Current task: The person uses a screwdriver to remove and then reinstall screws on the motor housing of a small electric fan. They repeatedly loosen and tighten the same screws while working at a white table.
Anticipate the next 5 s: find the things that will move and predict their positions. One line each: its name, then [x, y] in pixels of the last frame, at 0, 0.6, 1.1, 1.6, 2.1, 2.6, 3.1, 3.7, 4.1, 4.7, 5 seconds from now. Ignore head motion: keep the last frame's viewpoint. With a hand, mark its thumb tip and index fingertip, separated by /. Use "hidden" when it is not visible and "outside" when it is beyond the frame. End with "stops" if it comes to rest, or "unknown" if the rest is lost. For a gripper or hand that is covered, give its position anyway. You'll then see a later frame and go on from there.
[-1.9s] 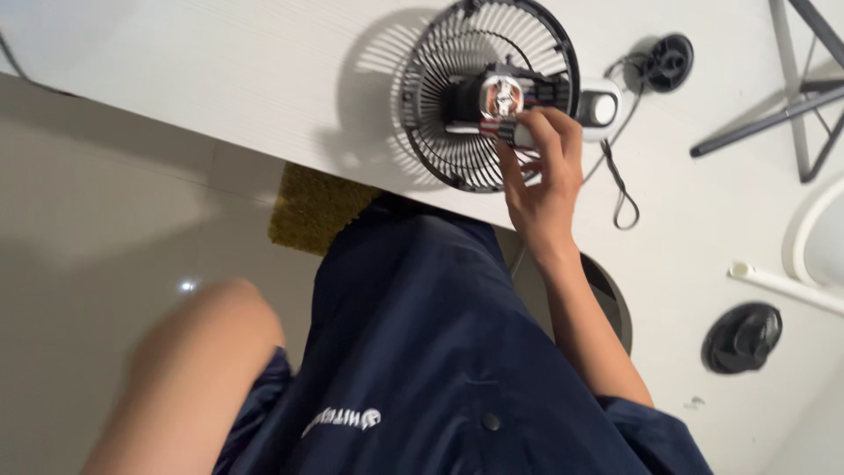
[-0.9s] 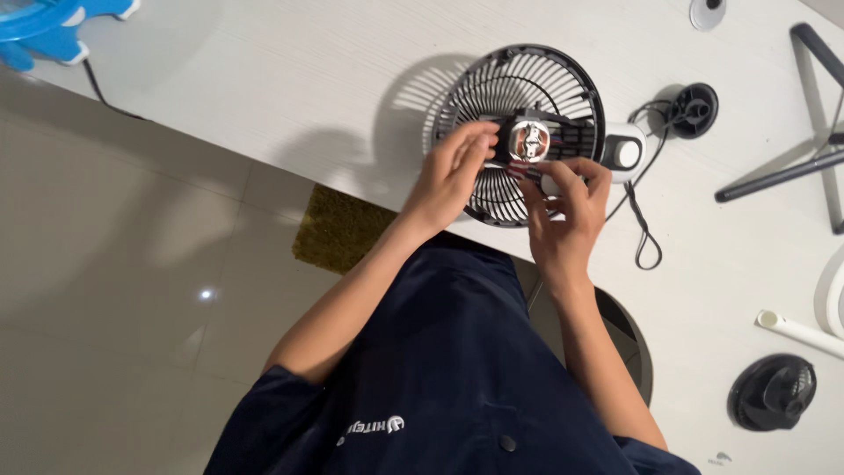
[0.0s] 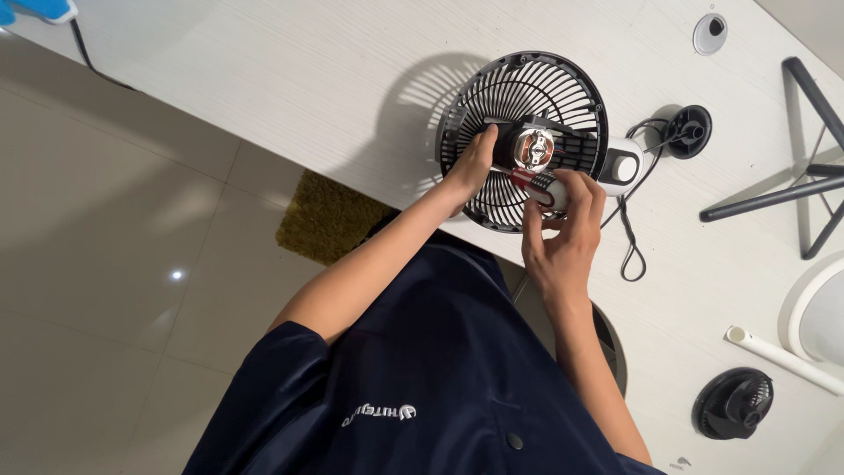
screwdriver with stars-and-stripes handle: [526, 181] [530, 187] [531, 189] [534, 199] [532, 201] [552, 215] [560, 224] [534, 238] [537, 271] [587, 344] [608, 354]
small metal screw: hidden hidden hidden hidden hidden hidden [480, 108] [515, 114] [598, 225] [646, 322] [650, 352]
left hand: [494, 125]/[514, 142] [494, 132]/[505, 163] [480, 135]/[487, 151] [476, 136]/[489, 157] [477, 142]/[490, 161] [484, 146]/[492, 159] [488, 118]/[479, 108] [499, 117]/[486, 95] [570, 215]/[570, 186] [600, 303]/[617, 281] [604, 336]/[633, 326]
right hand: [533, 201]/[561, 169] [532, 200]/[554, 177] [536, 205]/[552, 179] [534, 218]/[565, 177] [535, 219]/[557, 182] [570, 248]/[588, 224] [581, 267]/[597, 254] [529, 275]/[561, 239] [526, 280]/[527, 265] [576, 332]/[577, 334] [606, 334]/[598, 328]

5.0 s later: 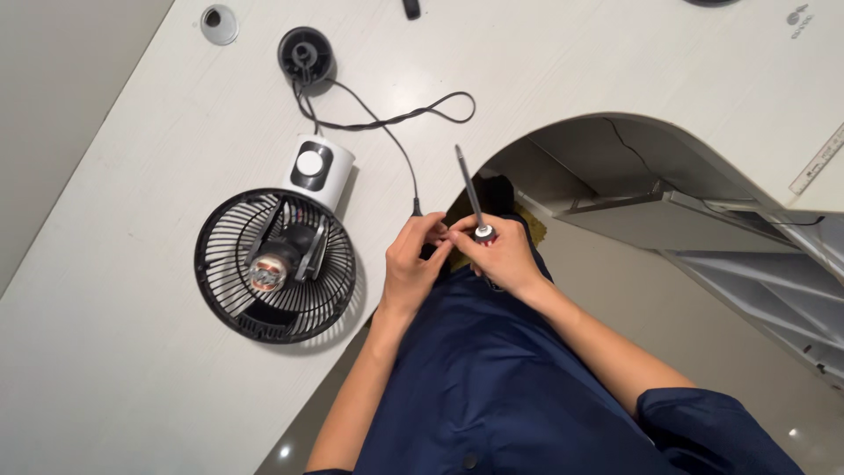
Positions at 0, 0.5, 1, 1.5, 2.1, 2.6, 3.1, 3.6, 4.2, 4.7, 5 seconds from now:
screwdriver with stars-and-stripes handle: [483, 230] [571, 162] [636, 20] [654, 13] outside [837, 39] [835, 38] [760, 87] [549, 163] [394, 292] [382, 292]
small metal screw: [447, 234] [562, 156] hidden hidden hidden hidden [840, 6] outside hidden hidden hidden
left hand: [453, 239]/[443, 214] [544, 168]/[544, 153] [541, 161]/[527, 149] [543, 158]/[530, 149] [601, 135]/[608, 78] [595, 143]/[607, 79] [595, 147]/[604, 81] [625, 114]/[611, 80] [519, 141]/[522, 142] [364, 336]/[372, 320] [356, 337]/[367, 315]
right hand: [454, 234]/[453, 234] [548, 170]/[542, 178] [620, 23]/[622, 33] [639, 12]/[637, 22] [832, 46]/[822, 56] [824, 25]/[815, 37] [824, 22]/[814, 38] [760, 73]/[742, 78] [552, 182]/[530, 169] [425, 262]/[408, 240] [386, 289]/[386, 251]

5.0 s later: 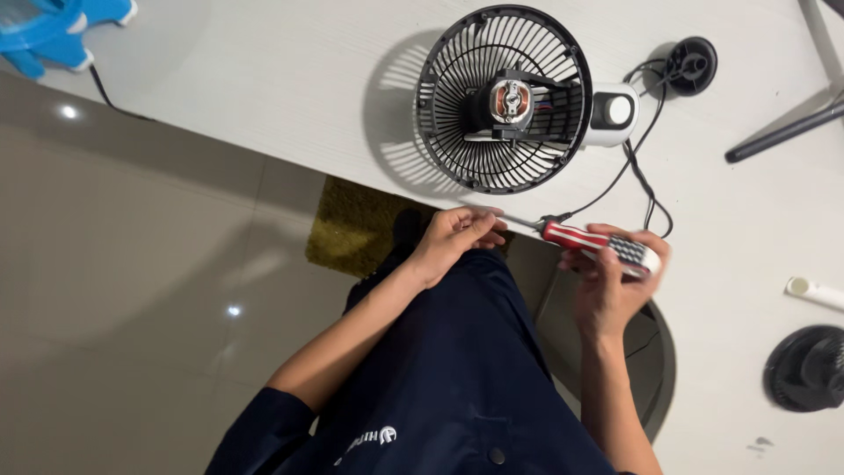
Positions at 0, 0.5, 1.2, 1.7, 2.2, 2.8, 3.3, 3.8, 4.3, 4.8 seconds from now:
screwdriver with stars-and-stripes handle: [567, 235] [629, 174] [587, 136] [573, 129] [575, 116] [577, 120] [582, 111] [564, 106] [587, 112] [583, 116]
left hand: [483, 216]/[496, 216] [468, 145]/[468, 130] [499, 153]/[517, 61] [497, 150]/[507, 60] [494, 150]/[508, 63] [489, 153]/[502, 67] [490, 150]/[505, 64] stops
right hand: [605, 246]/[633, 232] [645, 179]/[697, 179] [590, 137]/[625, 132] [573, 128]/[609, 124] [563, 118]/[601, 111] [560, 126]/[610, 120] [575, 126]/[616, 107] [563, 133]/[580, 108] [591, 135]/[628, 111] [592, 138]/[624, 118]

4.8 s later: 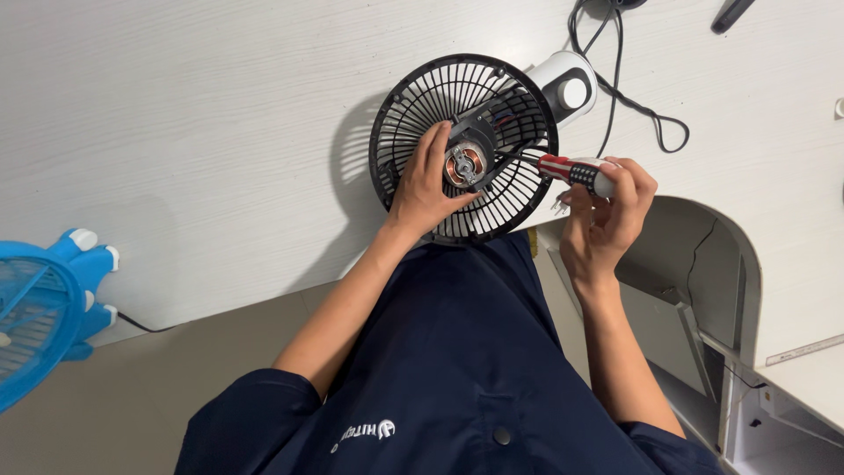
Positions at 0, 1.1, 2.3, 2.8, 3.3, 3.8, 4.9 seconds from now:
left hand: [480, 196]/[445, 121] [481, 192]/[447, 118] [492, 386]/[517, 335] [531, 470]/[568, 443] [536, 208]/[538, 191] [493, 192]/[480, 127] [488, 192]/[470, 132]
right hand: [577, 180]/[601, 161] [541, 181]/[562, 148] [550, 172]/[573, 150] [553, 170]/[580, 143] [560, 173]/[582, 139] [565, 181]/[588, 151] [560, 181]/[591, 154]

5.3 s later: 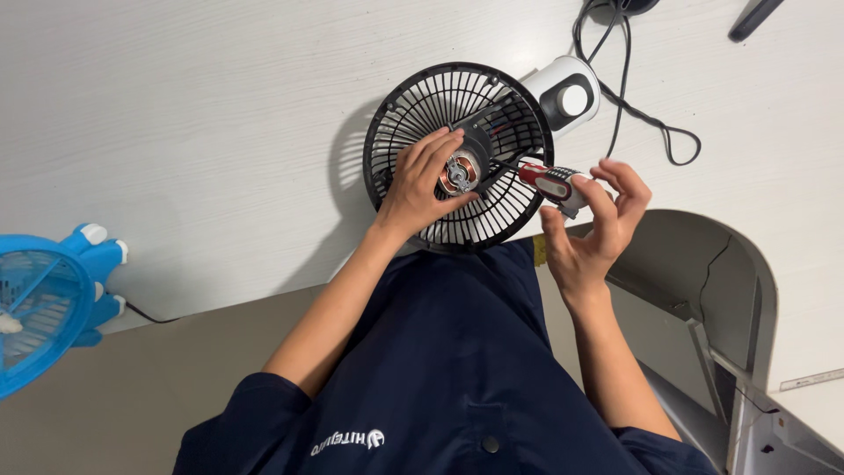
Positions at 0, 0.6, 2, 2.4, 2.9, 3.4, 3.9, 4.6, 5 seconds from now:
right hand: [552, 198]/[579, 176] [543, 189]/[571, 166] [544, 187]/[563, 169] [546, 191]/[563, 172] [549, 192]/[578, 160] [549, 195]/[575, 165] [561, 188]/[586, 158] [558, 179]/[604, 154] [556, 181]/[600, 149]

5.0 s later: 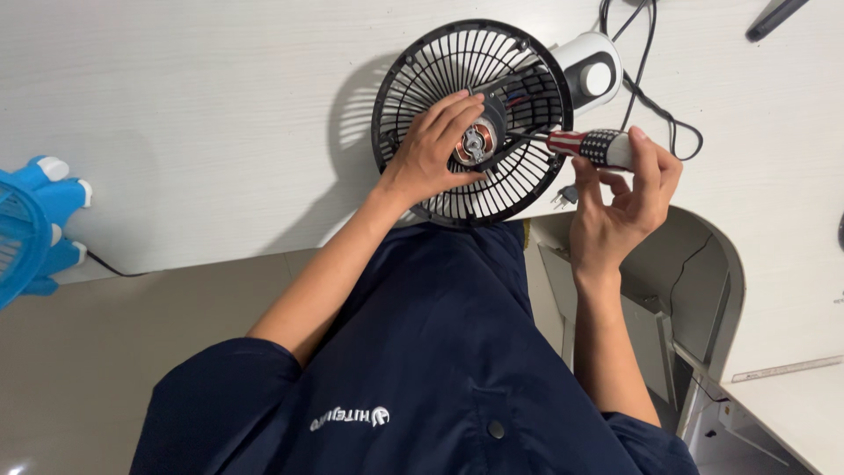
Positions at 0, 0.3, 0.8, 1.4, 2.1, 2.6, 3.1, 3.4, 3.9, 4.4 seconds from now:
screwdriver with stars-and-stripes handle: [571, 144] [569, 148] [576, 142] [578, 148] [593, 152] [617, 163] [684, 190] [694, 219] [782, 313] [772, 346]
small metal screw: hidden hidden hidden hidden hidden hidden [535, 133] [548, 165] [614, 219] [745, 290]
left hand: [483, 183]/[482, 107] [484, 183]/[482, 107] [482, 181]/[482, 106] [483, 183]/[482, 109] [483, 184]/[482, 105] [480, 187]/[485, 105] [530, 163]/[539, 118] [545, 169]/[554, 157] [610, 208]/[612, 202] [752, 285]/[744, 282]
right hand: [577, 159]/[634, 127] [576, 165]/[621, 135] [590, 167]/[651, 133] [589, 158]/[655, 126] [600, 165]/[673, 136] [633, 174]/[719, 160] [726, 217]/[809, 214] [749, 245]/[820, 239] [813, 321]/outside [768, 321]/[792, 336]

